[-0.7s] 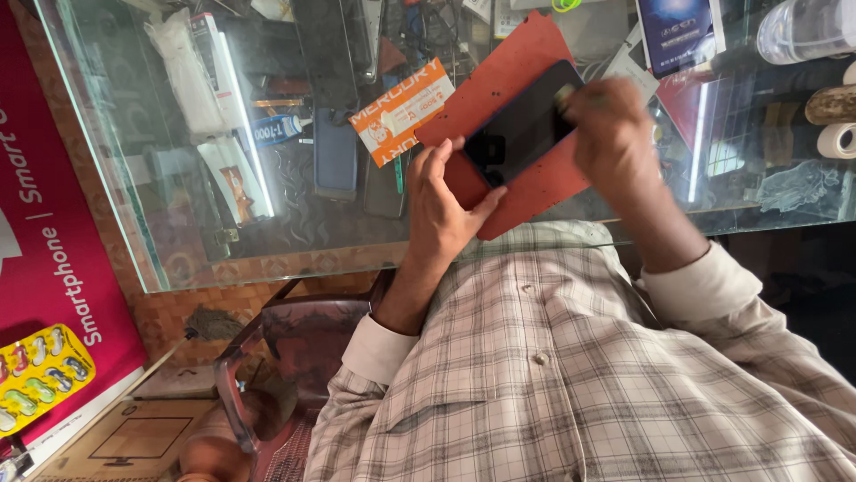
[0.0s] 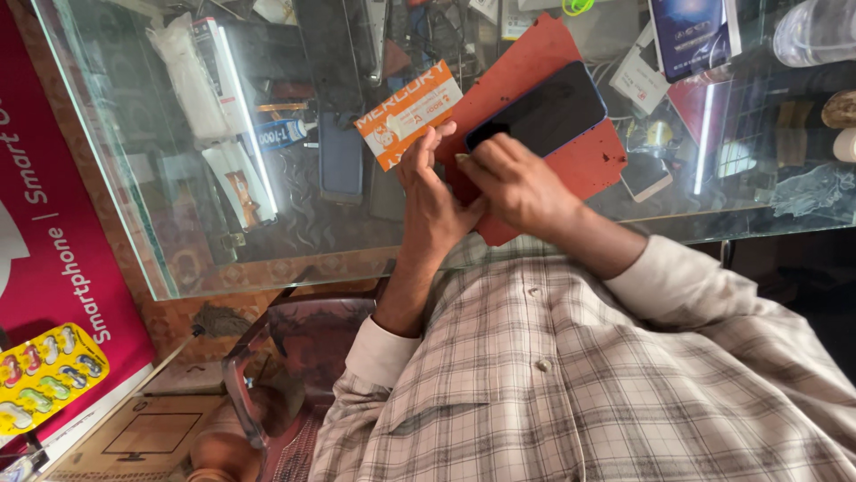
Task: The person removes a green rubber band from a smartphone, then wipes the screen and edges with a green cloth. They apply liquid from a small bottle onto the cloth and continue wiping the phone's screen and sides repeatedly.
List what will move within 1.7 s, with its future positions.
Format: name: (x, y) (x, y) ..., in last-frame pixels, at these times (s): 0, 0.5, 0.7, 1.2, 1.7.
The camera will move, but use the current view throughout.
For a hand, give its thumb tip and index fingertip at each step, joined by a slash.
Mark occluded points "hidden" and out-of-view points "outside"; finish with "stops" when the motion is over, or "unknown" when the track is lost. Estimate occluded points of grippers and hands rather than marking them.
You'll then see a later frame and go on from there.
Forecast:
small green cloth: (463, 158) (511, 126) (588, 101) (579, 119) (578, 119)
left hand: (493, 187)/(431, 128) (495, 186)/(433, 125) (470, 148)/(453, 122) (458, 107)/(442, 114) (476, 127)/(467, 131)
right hand: (486, 179)/(469, 150) (529, 163)/(513, 134) (602, 127)/(587, 114) (589, 141)/(579, 124) (587, 141)/(579, 124)

